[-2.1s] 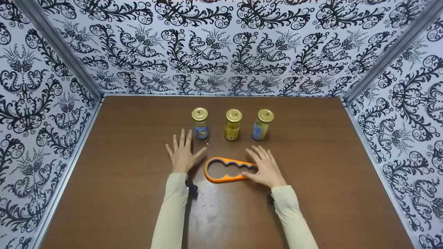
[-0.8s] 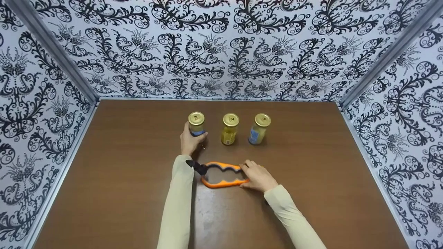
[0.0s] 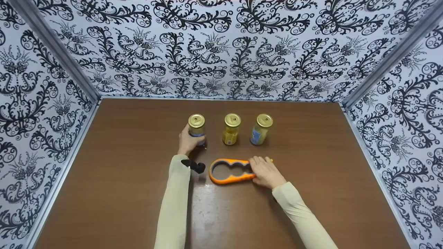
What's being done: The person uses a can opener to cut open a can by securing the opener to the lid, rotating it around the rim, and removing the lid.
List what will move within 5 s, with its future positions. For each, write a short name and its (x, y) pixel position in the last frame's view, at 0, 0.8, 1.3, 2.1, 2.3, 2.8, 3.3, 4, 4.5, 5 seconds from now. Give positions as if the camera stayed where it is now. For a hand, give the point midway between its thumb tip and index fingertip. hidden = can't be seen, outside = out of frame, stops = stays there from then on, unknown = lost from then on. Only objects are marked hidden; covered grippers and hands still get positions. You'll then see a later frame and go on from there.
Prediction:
orange and gray jar opener: (237, 171) (248, 148) (242, 138) (223, 135) (220, 138) (220, 138) (221, 141) (224, 144) (227, 146) (237, 138)
glass jar with blue label: (198, 133) (199, 137) (204, 142) (217, 147) (220, 149) (220, 150) (221, 152) (221, 153) (219, 152) (213, 150)
gold lid with white underside: (197, 120) (199, 125) (205, 130) (218, 136) (222, 138) (223, 138) (224, 140) (227, 143) (230, 144) (240, 138)
left hand: (202, 133) (203, 139) (209, 143) (220, 148) (223, 151) (224, 152) (226, 153) (227, 155) (227, 161) (220, 156)
right hand: (253, 172) (266, 154) (262, 142) (243, 140) (240, 140) (241, 141) (243, 144) (244, 143) (245, 140) (257, 139)

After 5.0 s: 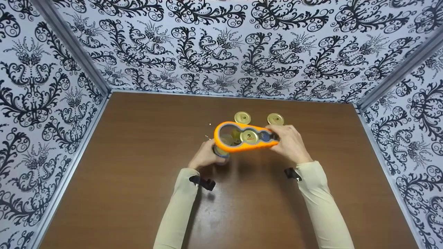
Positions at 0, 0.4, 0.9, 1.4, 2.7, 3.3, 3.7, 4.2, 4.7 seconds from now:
orange and gray jar opener: (246, 137) (257, 138) (263, 145) (263, 149) (254, 150) (251, 149) (248, 150) (242, 154) (240, 154)
glass jar with blue label: (221, 149) (215, 140) (205, 133) (202, 130) (204, 126) stops
gold lid with white underside: (249, 137) (259, 139) (265, 145) (265, 150) (256, 151) (253, 150) (250, 151) (244, 155) (243, 155)
left hand: (228, 155) (220, 146) (211, 136) (209, 133) (197, 131) (201, 147) (220, 151) (235, 153) (239, 152)
right hand: (266, 139) (276, 145) (281, 153) (283, 159) (272, 160) (268, 158) (266, 159) (260, 161) (259, 161)

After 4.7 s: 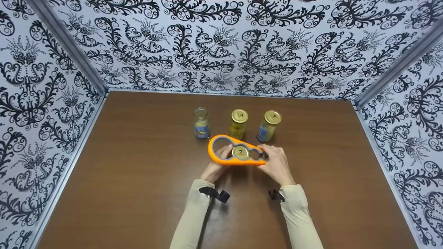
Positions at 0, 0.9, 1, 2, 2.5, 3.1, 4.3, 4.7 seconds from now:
orange and gray jar opener: (237, 151) (237, 150) (237, 149) (250, 146) (257, 146) (262, 148) (263, 151) (263, 153)
gold lid with white underside: (240, 152) (239, 151) (239, 151) (232, 158) (225, 156) (213, 152) (203, 150) (203, 150)
left hand: (237, 149) (239, 147) (238, 147) (235, 152) (229, 155) (218, 153) (207, 153) (206, 152)
right hand: (256, 158) (256, 157) (256, 157) (268, 158) (274, 159) (278, 161) (279, 165) (279, 167)

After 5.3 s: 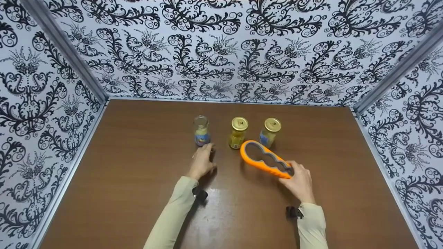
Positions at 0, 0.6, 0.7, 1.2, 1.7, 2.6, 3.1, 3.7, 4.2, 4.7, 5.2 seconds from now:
orange and gray jar opener: (267, 160) (272, 161) (272, 160) (272, 159) (273, 159) (279, 157) (276, 147) (265, 140) (250, 145) (245, 146) (243, 147)
glass jar with yellow label: (237, 136) (237, 136) (237, 136) (238, 134) (238, 134) (236, 141) (233, 144) (239, 150) (241, 156) (243, 158) (243, 159)
gold metal lid: (239, 124) (239, 124) (239, 124) (239, 123) (240, 123) (238, 132) (233, 134) (240, 141) (243, 145) (246, 147) (247, 148)
left hand: (216, 156) (232, 144) (233, 143) (240, 140) (241, 139) (240, 147) (238, 151) (244, 158) (244, 163) (247, 164) (247, 165)
right hand: (284, 173) (289, 174) (290, 175) (289, 173) (291, 174) (294, 173) (293, 162) (285, 153) (272, 154) (268, 154) (267, 156)

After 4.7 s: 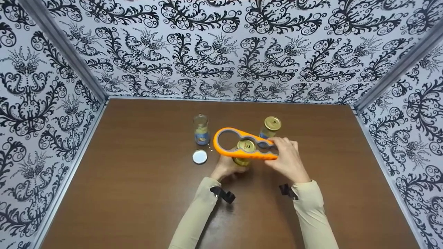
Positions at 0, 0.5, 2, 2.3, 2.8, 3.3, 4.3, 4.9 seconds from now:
orange and gray jar opener: (245, 145) (243, 146) (247, 157) (251, 155) (267, 148) (276, 153) (277, 158) (276, 160)
glass jar with yellow label: (243, 156) (242, 158) (242, 166) (239, 165) (234, 160) (233, 151) (232, 137) (233, 130)
gold metal lid: (246, 146) (247, 147) (250, 157) (254, 155) (269, 150) (278, 155) (279, 159) (278, 160)
left hand: (248, 163) (247, 164) (247, 175) (245, 175) (239, 168) (238, 159) (236, 143) (236, 137)
right hand: (268, 152) (267, 154) (267, 157) (274, 157) (287, 161) (294, 170) (294, 175) (293, 176)

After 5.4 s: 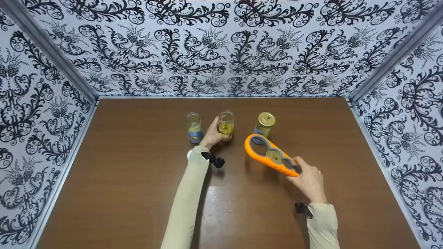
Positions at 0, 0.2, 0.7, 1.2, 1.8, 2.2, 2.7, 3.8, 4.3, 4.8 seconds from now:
orange and gray jar opener: (272, 156) (272, 157) (275, 159) (272, 160) (262, 163) (256, 162) (251, 160) (246, 160) stops
gold metal lid: (274, 157) (274, 158) (277, 160) (274, 161) (264, 165) (259, 163) (253, 161) (249, 161) (246, 162) (239, 163)
left hand: (229, 129) (228, 128) (226, 124) (222, 132) (221, 149) (226, 158) (236, 160) (247, 160) stops
right hand: (291, 172) (291, 173) (293, 175) (291, 176) (282, 176) (277, 174) (271, 172) (266, 171) stops

